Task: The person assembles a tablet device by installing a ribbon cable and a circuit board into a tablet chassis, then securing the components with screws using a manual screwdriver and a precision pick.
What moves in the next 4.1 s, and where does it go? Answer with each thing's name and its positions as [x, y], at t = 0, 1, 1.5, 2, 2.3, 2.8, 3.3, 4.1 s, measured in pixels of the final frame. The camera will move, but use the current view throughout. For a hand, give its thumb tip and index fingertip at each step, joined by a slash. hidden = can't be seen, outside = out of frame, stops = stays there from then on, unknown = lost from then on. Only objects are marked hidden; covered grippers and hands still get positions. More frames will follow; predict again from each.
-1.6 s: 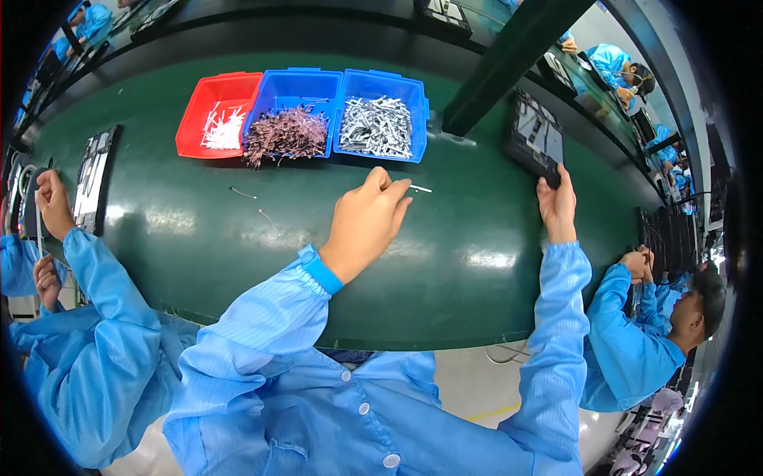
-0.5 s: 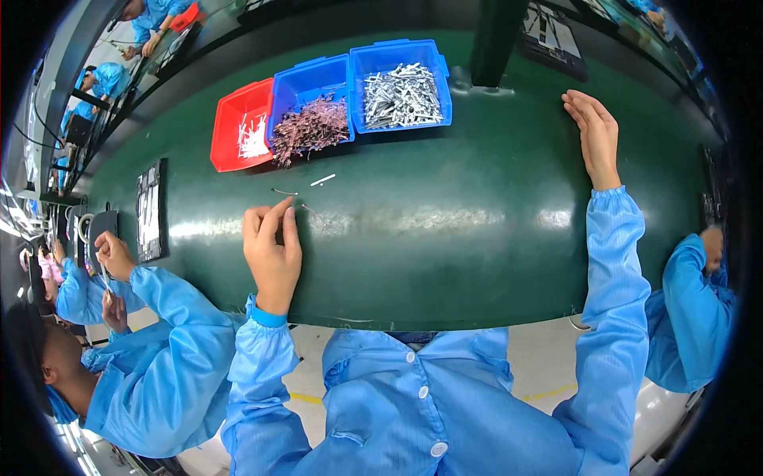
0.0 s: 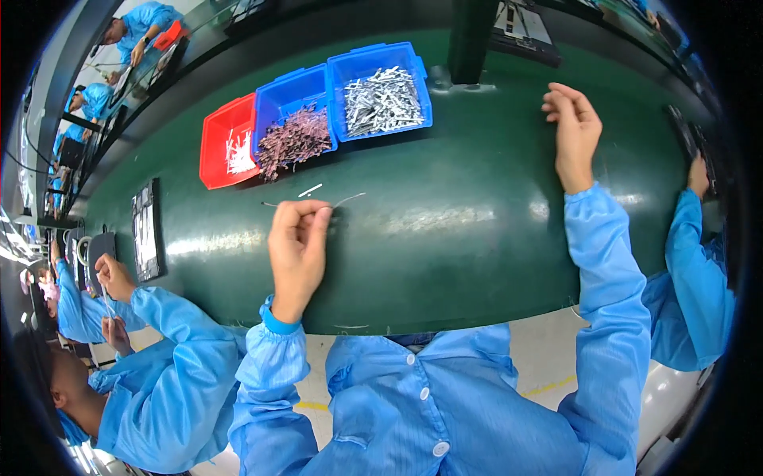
thin brown ribbon cable: [343, 201] [432, 193] [435, 200] [442, 198] [456, 172] [452, 169] [447, 168] [447, 166]
left hand: [326, 212]/[324, 211] [426, 198]/[427, 189] [429, 202]/[424, 194] [425, 207]/[422, 183] [331, 271]/[330, 263] [283, 296]/[283, 277] [275, 271]/[275, 265] [230, 166]/[225, 157]
right hand: [556, 93]/[551, 85] [445, 198]/[445, 190] [445, 202]/[449, 196] [451, 198]/[454, 194] [459, 176]/[461, 174] [455, 175]/[456, 173] stops

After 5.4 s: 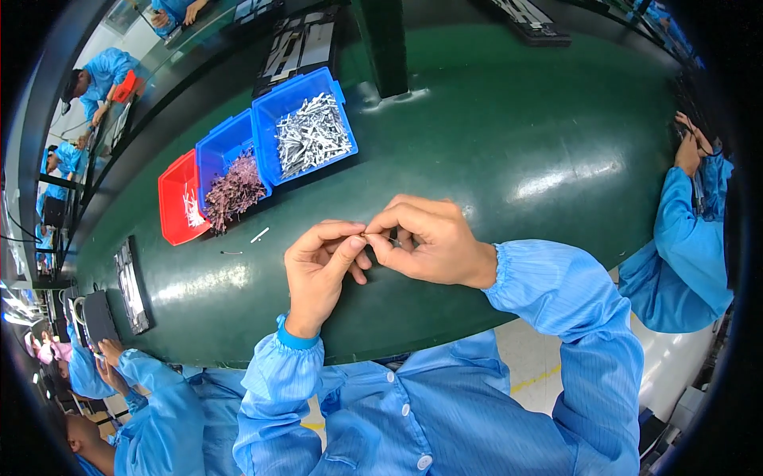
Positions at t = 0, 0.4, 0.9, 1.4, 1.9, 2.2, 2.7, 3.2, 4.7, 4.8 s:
black tablet chassis: [525, 18] [525, 18] [525, 18] [485, 1] [468, 121] [442, 257] [446, 264] [398, 312] [407, 301] [407, 301]
thin brown ribbon cable: [364, 233] [380, 228] [371, 226] [382, 219] [380, 220] [425, 238] [435, 224] [379, 297] [343, 276] [343, 276]
left hand: [358, 240]/[361, 227] [358, 233]/[355, 225] [352, 228]/[351, 226] [364, 223]/[362, 220] [359, 222]/[359, 221] [409, 247]/[410, 236] [425, 230]/[420, 223] [370, 304]/[368, 295] [335, 277]/[335, 278] [335, 277]/[335, 278]
right hand: [376, 239]/[378, 232] [384, 235]/[385, 226] [491, 74]/[490, 64] [509, 29]/[507, 31] [505, 221]/[497, 195] [466, 388]/[435, 352] [487, 164]/[491, 146] [422, 222]/[429, 197] [363, 283]/[364, 278] [362, 282]/[364, 277]

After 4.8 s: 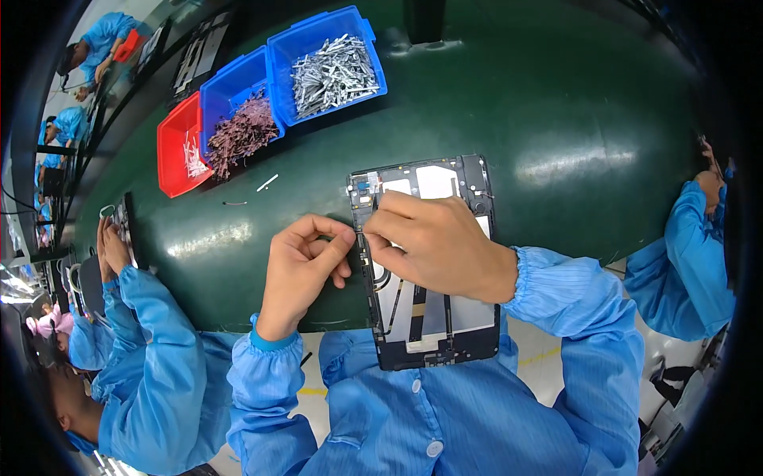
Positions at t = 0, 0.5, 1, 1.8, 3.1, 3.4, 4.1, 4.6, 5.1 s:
narrow white circuit board strip: hidden hidden hidden hidden [336, 90] [355, 212] [359, 216] [382, 164] [440, 180]
left hand: [349, 232]/[349, 234] [349, 234]/[346, 238] [351, 233]/[346, 234] [359, 227]/[347, 226] [350, 222]/[345, 224] [335, 211]/[349, 214] [340, 213]/[355, 218] [168, 185]/[182, 174] [355, 273]/[333, 232]
right hand: [381, 239]/[383, 234] [379, 241]/[383, 236] [390, 240]/[390, 234] [367, 81]/[367, 80] [343, 100]/[349, 92] [375, 218]/[376, 210] [379, 220]/[378, 208] [394, 174]/[394, 169] [442, 178]/[445, 176]

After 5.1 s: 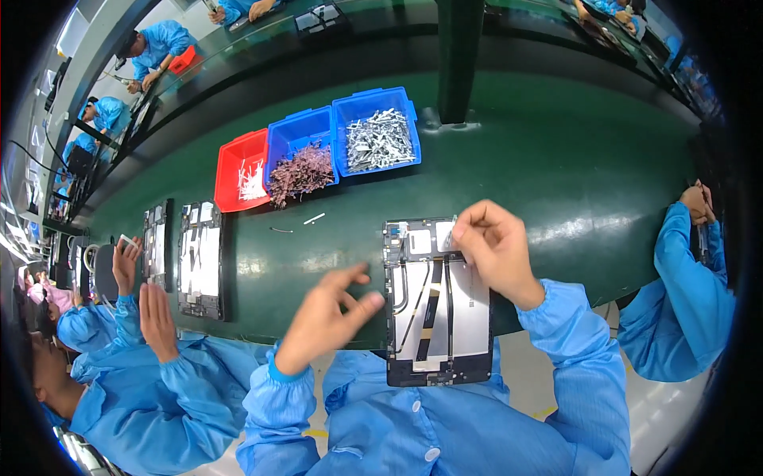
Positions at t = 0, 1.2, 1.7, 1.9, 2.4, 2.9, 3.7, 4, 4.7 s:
black tablet chassis: [438, 301] [334, 236] [337, 233] [337, 232] [342, 235] [344, 236] [348, 233] stops
narrow white circuit board strip: [453, 231] [365, 317] [366, 307] [364, 309] [372, 309] [375, 309] [378, 305] stops
left hand: [378, 301]/[362, 268] [371, 278]/[363, 273] [373, 277]/[367, 269] [371, 276]/[364, 270] [372, 279]/[365, 274] [376, 282]/[371, 275] [377, 280]/[369, 269] [375, 280]/[368, 267] [375, 274]/[368, 261]
right hand: [455, 230]/[457, 229] [376, 318]/[377, 310] [374, 302]/[377, 299] [369, 308]/[375, 302] [378, 306]/[388, 305] [380, 305]/[387, 301] [381, 287]/[380, 261] [379, 305]/[376, 256] [382, 311]/[375, 246]

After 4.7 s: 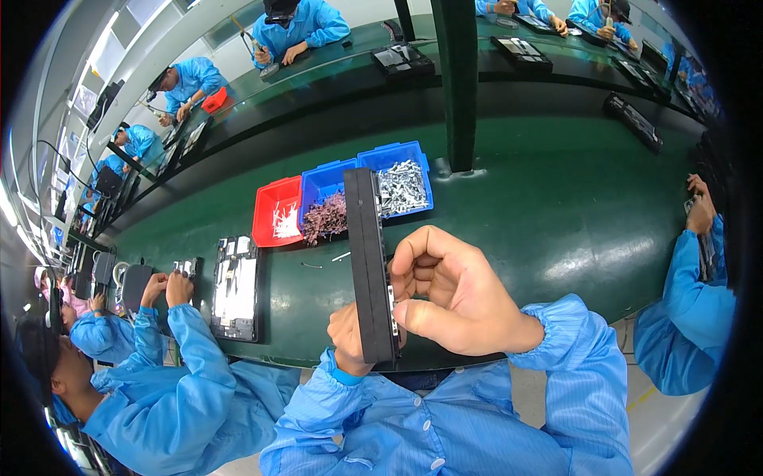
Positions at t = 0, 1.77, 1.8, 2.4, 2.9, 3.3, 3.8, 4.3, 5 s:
black tablet chassis: [371, 265] [370, 266] [370, 267] [356, 286] [476, 229] [510, 162] [498, 105] stops
black tablet chassis: [633, 121] [633, 121] [633, 121] [633, 121] [633, 121] [633, 121] [633, 121] [633, 121] [569, 98]
thin brown ribbon cable: [311, 265] [311, 265] [311, 265] [311, 265] [311, 265] [308, 273] [305, 282] [383, 297] [428, 302]
left hand: [394, 303]/[388, 292] [401, 311]/[389, 292] [403, 314]/[390, 294] [399, 282]/[407, 271] [355, 271]/[344, 260] [301, 266]/[297, 264] [294, 269]/[291, 268] [371, 285]/[370, 285] [421, 297]/[419, 294]
right hand: [398, 317]/[393, 269] [399, 326]/[388, 263] [399, 330]/[388, 265] [512, 315]/[497, 286] [580, 279]/[559, 267] [570, 175]/[566, 185] [544, 148]/[537, 142] [610, 152]/[613, 146] [608, 128]/[607, 130]

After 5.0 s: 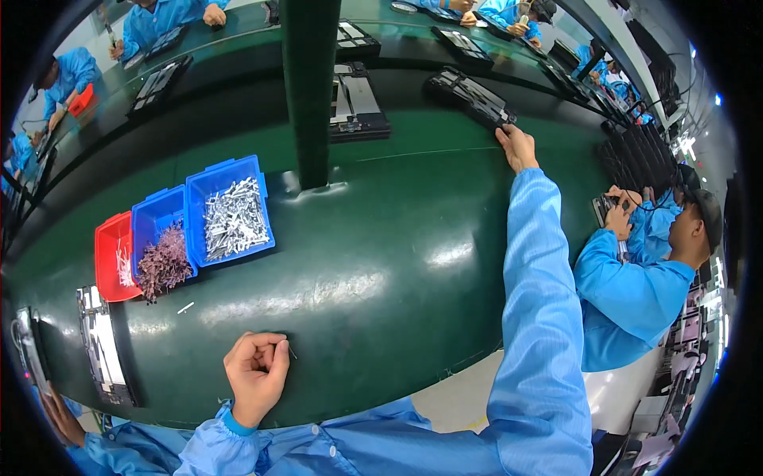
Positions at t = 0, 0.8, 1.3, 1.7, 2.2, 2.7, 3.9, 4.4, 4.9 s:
black tablet chassis: [473, 98] [435, 229] [342, 375] [332, 383] [308, 386] stops
thin brown ribbon cable: [292, 350] [286, 353] [290, 358] [309, 357] [264, 372] [243, 384] [251, 384] [254, 376] [250, 361]
left hand: [283, 344]/[280, 342] [278, 340]/[275, 336] [285, 361]/[285, 351] [306, 361]/[304, 352] [263, 374]/[262, 368] [242, 384]/[237, 378] [248, 384]/[244, 377] [247, 379]/[240, 368] [243, 358]/[244, 355]
right hand: [506, 123]/[503, 125] [444, 254]/[419, 272] [361, 460]/[338, 469] [368, 313]/[377, 279] [320, 313]/[330, 285] [261, 395]/[255, 381] [265, 389]/[263, 381] [269, 382]/[267, 376] [273, 366]/[270, 361]

